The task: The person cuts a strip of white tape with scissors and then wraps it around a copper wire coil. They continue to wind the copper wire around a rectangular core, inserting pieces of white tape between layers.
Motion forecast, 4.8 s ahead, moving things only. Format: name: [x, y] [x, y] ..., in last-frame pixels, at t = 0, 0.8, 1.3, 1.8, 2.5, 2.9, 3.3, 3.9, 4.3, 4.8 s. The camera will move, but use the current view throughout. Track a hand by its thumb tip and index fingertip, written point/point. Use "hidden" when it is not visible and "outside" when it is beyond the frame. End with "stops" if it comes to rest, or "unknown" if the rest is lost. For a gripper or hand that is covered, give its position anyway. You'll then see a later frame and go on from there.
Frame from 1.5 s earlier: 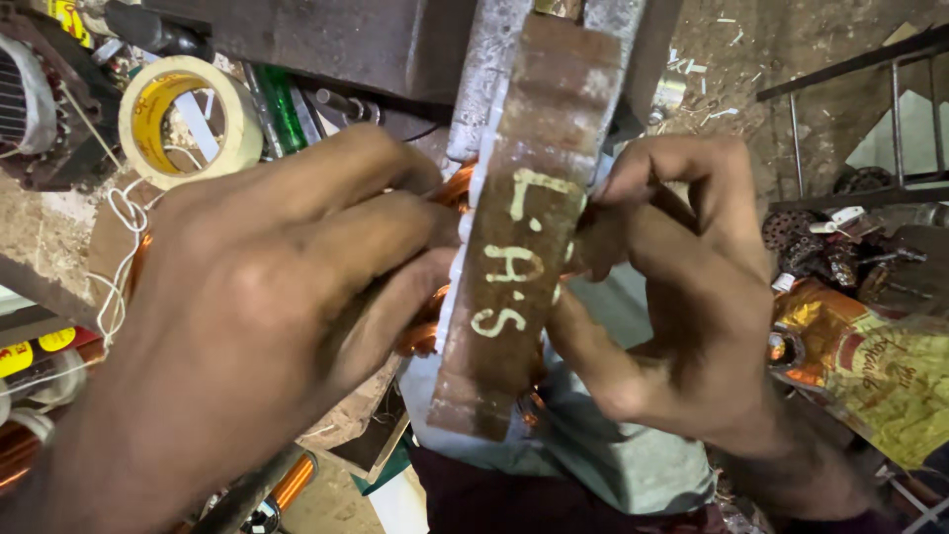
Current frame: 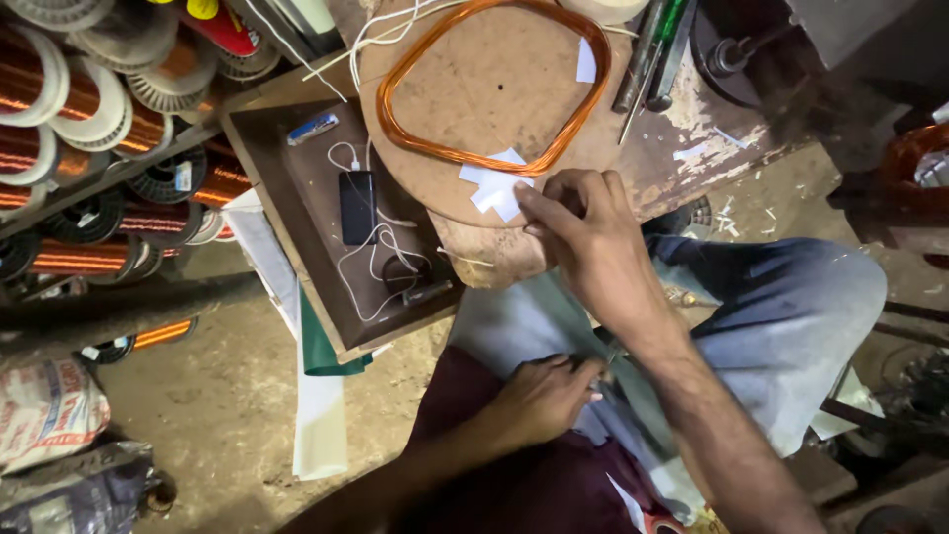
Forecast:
small white insulation paper piece: [522, 187] [602, 218] [703, 321] [758, 343] outside outside hidden hidden hidden hidden
left hand: [593, 397]/[598, 374] [618, 367]/[619, 346] [671, 317]/[695, 298] [722, 322]/[744, 323] outside outside outside outside outside outside
right hand: [545, 234]/[531, 197] [618, 221]/[621, 201] [698, 342]/[720, 315] [771, 363]/[795, 343] outside outside outside outside outside outside

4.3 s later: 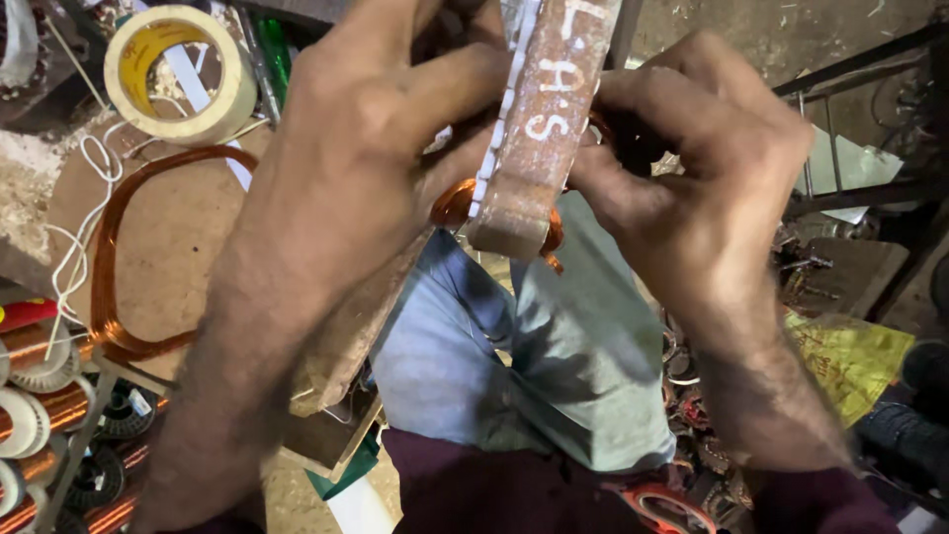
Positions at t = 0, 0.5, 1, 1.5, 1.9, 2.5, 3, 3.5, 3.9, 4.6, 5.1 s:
small white insulation paper piece: [287, 303] [287, 303] [287, 303] [287, 303] [287, 303] [287, 303] [422, 290] [484, 335] [490, 327] [543, 33] hidden
left hand: [528, 142]/[525, 69] [475, 119]/[491, 66] [473, 104]/[465, 84] [477, 86]/[481, 66] [464, 91]/[459, 65] [464, 376]/[467, 364] [462, 439]/[453, 413] [431, 389]/[435, 376] [456, 347]/[468, 339] [455, 8]/outside outside
right hand: [572, 127]/[604, 86] [589, 117]/[596, 91] [591, 130]/[602, 95] [585, 87]/[594, 64] [573, 129]/[592, 136] [348, 369]/[322, 349] [397, 331]/[388, 313] [494, 357]/[491, 339] [523, 341]/[506, 335] [564, 56]/[580, 28] [562, 29]/[585, 3]

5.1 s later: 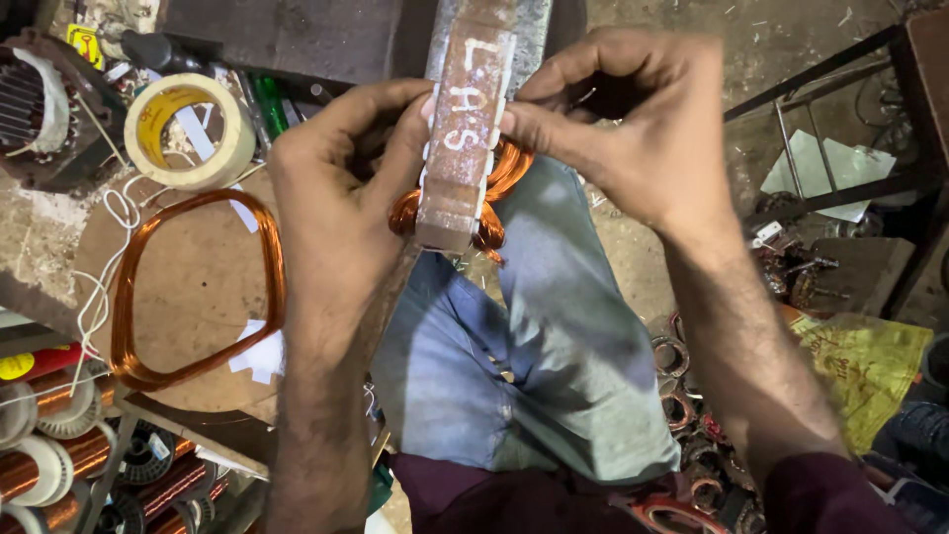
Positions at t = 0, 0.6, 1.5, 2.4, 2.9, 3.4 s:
stator core with copper windings: [464, 131] [477, 166] [575, 47] [436, 197] [471, 169] [475, 165]
metal vise handle: hidden [591, 158] [653, 202] [692, 134] [679, 121] hidden
left hand: [432, 101]/[435, 82] [448, 256]/[418, 198] outside/[534, 101] [362, 199]/[306, 126] [397, 209]/[436, 186] [390, 175]/[439, 183]
right hand: [528, 116]/[546, 92] [595, 127]/[567, 144] [585, 225]/[603, 201] [566, 144]/[659, 111] [665, 102]/[710, 72] [612, 29]/[594, 35]

